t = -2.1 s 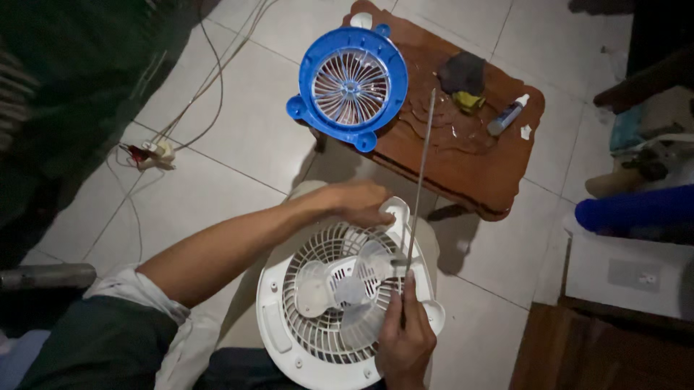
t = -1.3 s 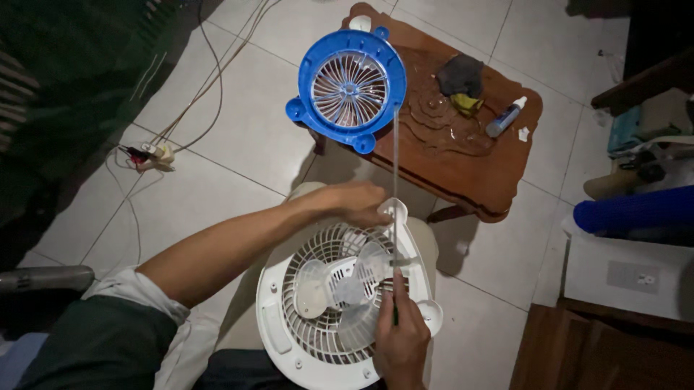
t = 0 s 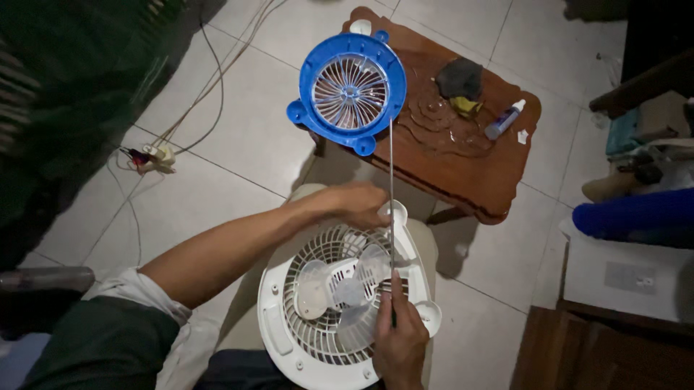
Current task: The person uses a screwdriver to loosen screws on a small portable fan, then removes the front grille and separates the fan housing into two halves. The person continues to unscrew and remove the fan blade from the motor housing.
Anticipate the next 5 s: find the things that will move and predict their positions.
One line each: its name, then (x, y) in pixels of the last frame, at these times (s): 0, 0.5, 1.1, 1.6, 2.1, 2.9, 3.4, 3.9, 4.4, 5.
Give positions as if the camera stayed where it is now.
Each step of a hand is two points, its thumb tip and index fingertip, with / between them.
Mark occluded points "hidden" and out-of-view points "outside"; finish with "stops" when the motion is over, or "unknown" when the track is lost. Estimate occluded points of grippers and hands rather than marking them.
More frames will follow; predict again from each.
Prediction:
long green-handled screwdriver: (391, 230) (402, 222) (412, 223) (453, 222) (476, 262) (417, 276) (414, 276) (401, 279) (404, 278) (410, 277)
left hand: (388, 221)/(382, 212) (387, 222)/(377, 212) (392, 220)/(382, 211) (382, 203)/(383, 211) (385, 228)/(407, 202) (397, 199)/(392, 203) (376, 222)/(395, 199) (374, 227)/(398, 199) (371, 225)/(393, 196) (369, 222)/(392, 201)
right hand: (385, 297)/(397, 271) (390, 298)/(404, 273) (392, 295)/(410, 270) (432, 289)/(419, 282) (460, 251)/(458, 245) (426, 316)/(427, 293) (416, 315)/(423, 300) (405, 328)/(411, 309) (405, 327)/(412, 306) (411, 324)/(419, 303)

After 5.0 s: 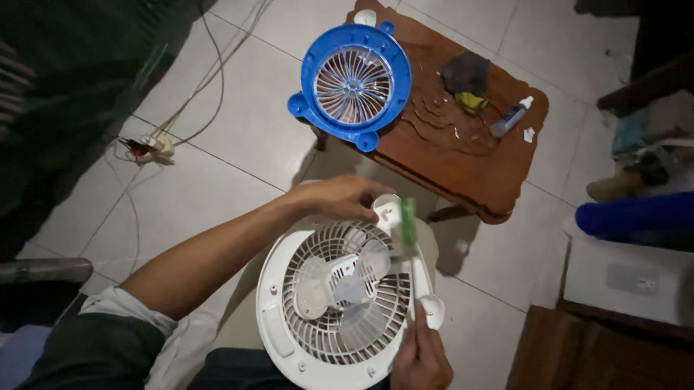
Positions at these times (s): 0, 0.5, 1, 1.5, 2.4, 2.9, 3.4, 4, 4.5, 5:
long green-handled screwdriver: (413, 277) (417, 278) (414, 277) (410, 279) (407, 276) (400, 274) (403, 272) (422, 271) (429, 269) (437, 275)
left hand: (373, 221)/(397, 200) (373, 221)/(396, 200) (372, 221)/(394, 204) (372, 221)/(396, 198) (372, 220)/(394, 200) (370, 220)/(390, 198) (372, 220)/(393, 200) (370, 215)/(391, 190) (370, 216)/(391, 192) (366, 216)/(385, 186)
right hand: (412, 325)/(421, 304) (413, 324)/(423, 303) (411, 319)/(421, 300) (407, 321)/(416, 301) (405, 316)/(412, 297) (403, 318)/(406, 297) (403, 318)/(408, 297) (415, 314)/(425, 294) (423, 313)/(431, 297) (425, 316)/(434, 302)

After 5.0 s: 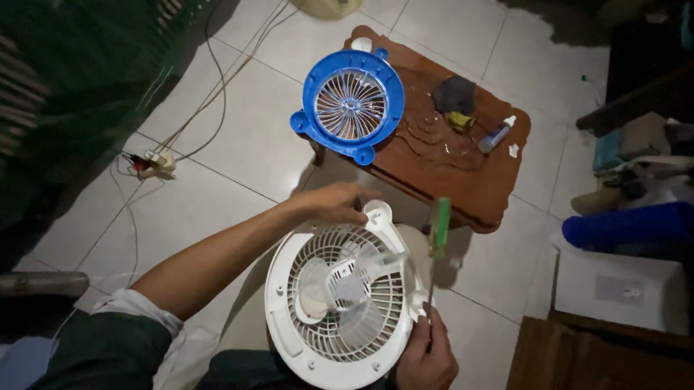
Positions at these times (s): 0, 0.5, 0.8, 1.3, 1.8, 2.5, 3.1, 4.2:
long green-handled screwdriver: (432, 282) (590, 297) (470, 275) (451, 274) (429, 322) (431, 317) (433, 317) (422, 314)
left hand: (363, 226)/(380, 197) (359, 214)/(368, 183) (352, 207)/(356, 182) (345, 197)/(356, 189) (321, 189)/(335, 197) (331, 187)/(334, 202) stops
right hand: (421, 322)/(429, 309) (573, 314)/(557, 313) (461, 289)/(454, 291) (443, 287)/(440, 285) (430, 346)/(437, 330) (434, 350)/(439, 331) (433, 348)/(443, 331) (423, 344)/(424, 327)

